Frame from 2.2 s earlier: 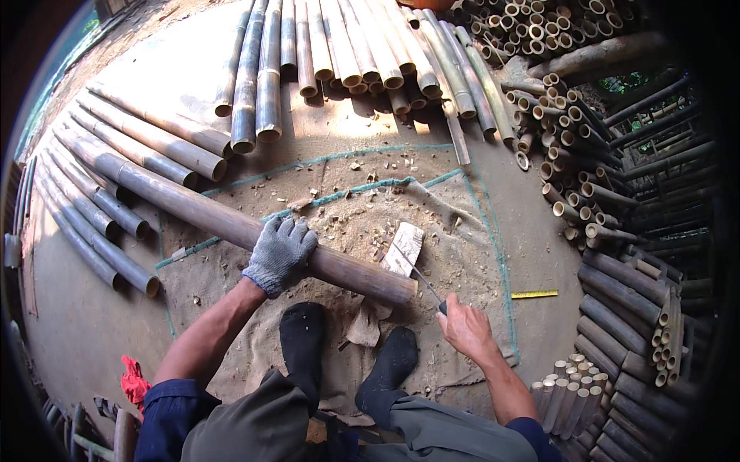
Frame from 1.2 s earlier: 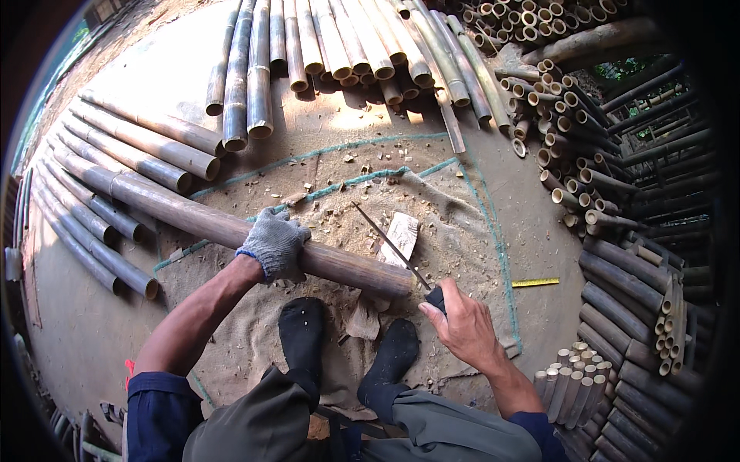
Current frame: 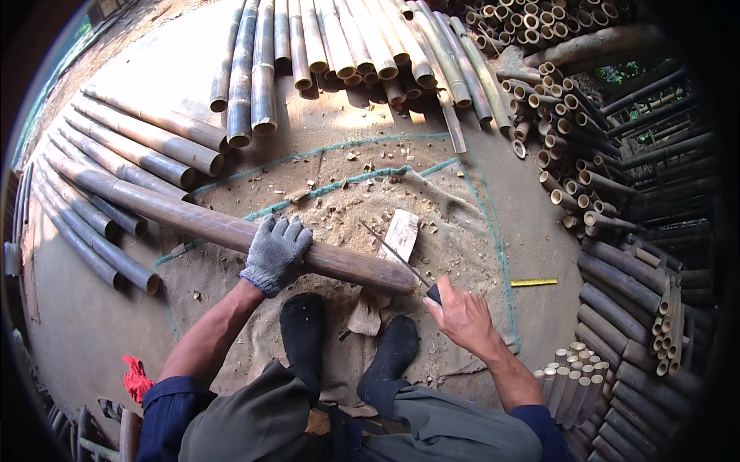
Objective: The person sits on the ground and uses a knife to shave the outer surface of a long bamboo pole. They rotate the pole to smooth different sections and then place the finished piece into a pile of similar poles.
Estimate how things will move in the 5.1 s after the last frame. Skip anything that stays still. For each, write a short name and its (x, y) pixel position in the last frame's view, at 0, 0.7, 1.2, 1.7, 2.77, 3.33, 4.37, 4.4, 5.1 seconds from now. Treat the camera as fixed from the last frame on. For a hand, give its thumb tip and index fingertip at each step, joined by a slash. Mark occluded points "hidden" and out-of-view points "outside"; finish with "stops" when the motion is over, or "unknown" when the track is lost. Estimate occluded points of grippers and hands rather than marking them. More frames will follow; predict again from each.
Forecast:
black-handled knife: (407, 266) (421, 270) (420, 262) (424, 274) (441, 234) (510, 271) (440, 239) (440, 236) (638, 331)
left hand: (305, 263)/(304, 241) (305, 252)/(310, 235) (301, 267)/(308, 233) (308, 264)/(309, 240) (331, 305)/(339, 275) (163, 250)/(178, 252) unknown
right hand: (428, 306)/(443, 296) (438, 299)/(453, 291) (436, 300)/(450, 291) (439, 304)/(455, 298) (415, 286)/(427, 285) (478, 298)/(487, 293) (418, 286)/(424, 274) (412, 286)/(418, 273) (599, 330)/(608, 320)

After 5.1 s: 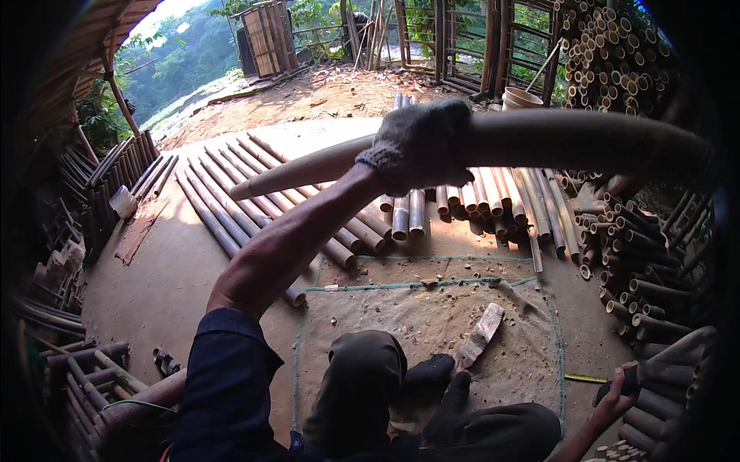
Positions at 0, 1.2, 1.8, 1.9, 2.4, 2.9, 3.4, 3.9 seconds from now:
long brown bamboo pole: (474, 139) (379, 273) stops
black-handled knife: (653, 364) (522, 342) (492, 342) (492, 338) (490, 331) (490, 329) (478, 344) (479, 330)
left hand: (459, 175)/(455, 128) (416, 328)/(429, 308) (406, 318)/(420, 301) stops
right hand: (619, 370)/(627, 363) (497, 362)/(500, 362) (492, 371)/(502, 361) (493, 368)/(503, 357) (492, 359)/(502, 357) (490, 352)/(502, 339) (484, 373)/(495, 369) (482, 362)/(495, 359)

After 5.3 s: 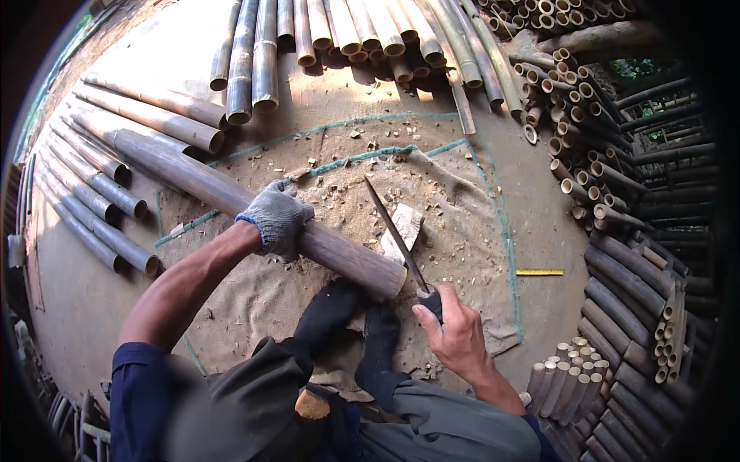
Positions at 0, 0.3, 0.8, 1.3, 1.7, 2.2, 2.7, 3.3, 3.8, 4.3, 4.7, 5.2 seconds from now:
black-handled knife: (406, 254) (399, 262) (394, 257) (415, 283) (424, 291) (407, 266) (401, 263) (414, 290) (408, 261) (403, 269) (410, 268) (404, 263)
left hand: (287, 255)/(295, 225) (292, 245)/(300, 217) (296, 243)/(302, 219) (301, 238)/(305, 213) (301, 236)/(303, 212) (304, 238)/(309, 210) (299, 235)/(305, 210) (299, 233)/(306, 210) (294, 252)/(300, 223) (297, 239)/(300, 219) (299, 240)/(302, 217) (304, 234)/(308, 213)

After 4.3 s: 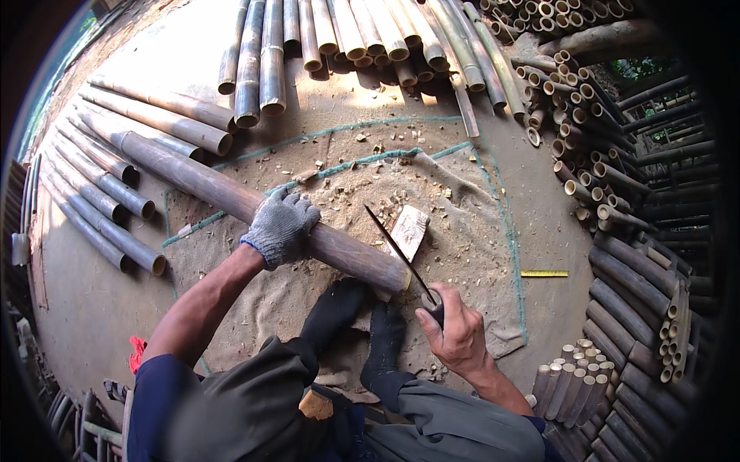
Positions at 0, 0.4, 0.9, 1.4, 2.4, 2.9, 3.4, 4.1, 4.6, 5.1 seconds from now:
right hand: (420, 307)/(435, 287) (421, 308)/(441, 300) (423, 304)/(439, 298) (434, 306)/(448, 301) (416, 306)/(433, 289) (422, 300)/(440, 294) (419, 304)/(435, 296) (423, 298)/(440, 291) (422, 305)/(438, 300) (419, 298)/(437, 293)

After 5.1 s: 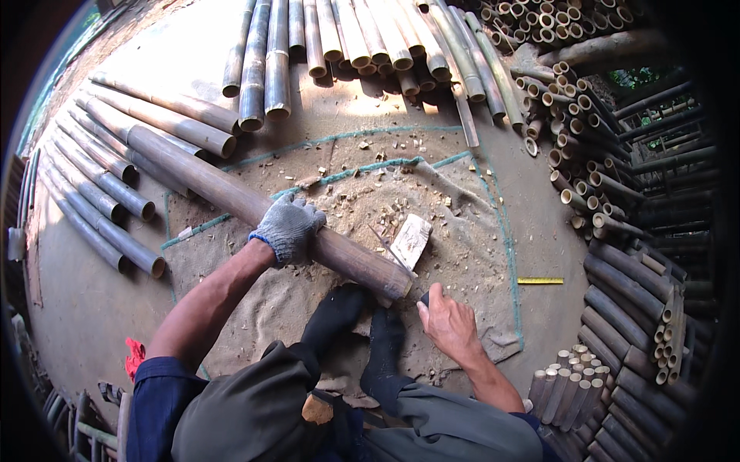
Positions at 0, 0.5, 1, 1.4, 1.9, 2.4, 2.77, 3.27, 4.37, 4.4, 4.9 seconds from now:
black-handled knife: (401, 266) (401, 259) (415, 270) (413, 266) (415, 266) (423, 274) (411, 265) (439, 288) (419, 255) (427, 271) (410, 251)
left hand: (304, 246)/(311, 220) (308, 248)/(312, 226) (309, 250)/(313, 223) (310, 245)/(315, 221) (313, 235)/(318, 217) (308, 230)/(314, 211) (312, 239)/(318, 212) (307, 250)/(313, 226) (307, 245)/(311, 221) (307, 246)/(310, 223) (266, 241)/(293, 194)
right hand: (417, 303)/(434, 298) (415, 304)/(434, 299) (422, 309)/(441, 302) (419, 308)/(438, 300) (419, 306)/(437, 301) (436, 302)/(452, 297) (424, 305)/(441, 299) (423, 313)/(440, 304) (419, 307)/(439, 299) (420, 309)/(441, 303) (399, 297)/(421, 276)

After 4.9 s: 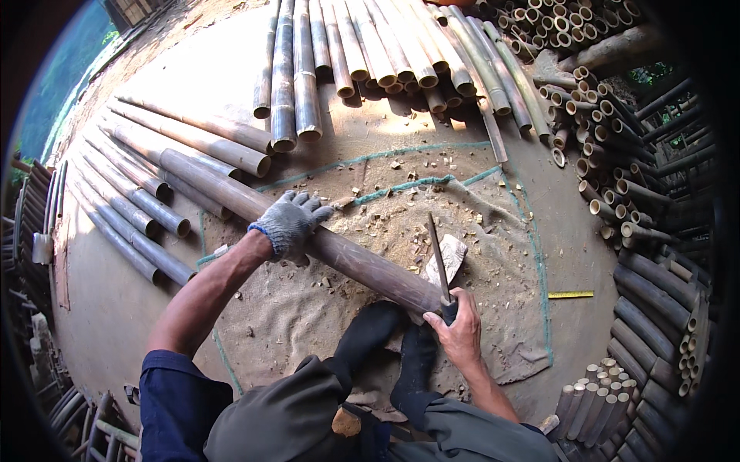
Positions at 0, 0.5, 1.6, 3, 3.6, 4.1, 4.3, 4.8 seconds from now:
long brown bamboo pole: (257, 207) (245, 233) (353, 295) (370, 269) (363, 279) (364, 279) (371, 281) (372, 281)
black-handled knife: (442, 270) (457, 275) (547, 261) (482, 262) (459, 248) (486, 238) (510, 239) (500, 239)
left hand: (301, 260)/(327, 214) (302, 281)/(307, 247) (391, 314)/(374, 276) (355, 302)/(336, 269) (356, 296)/(348, 270) (361, 304)/(345, 275) (369, 309)/(351, 277) (370, 311)/(354, 278)
right hand: (430, 315)/(453, 295) (453, 318)/(469, 290) (508, 285)/(528, 280) (469, 280)/(459, 278) (466, 279)/(478, 279) (485, 267)/(489, 274) (498, 265)/(501, 275) (489, 270)/(496, 276)

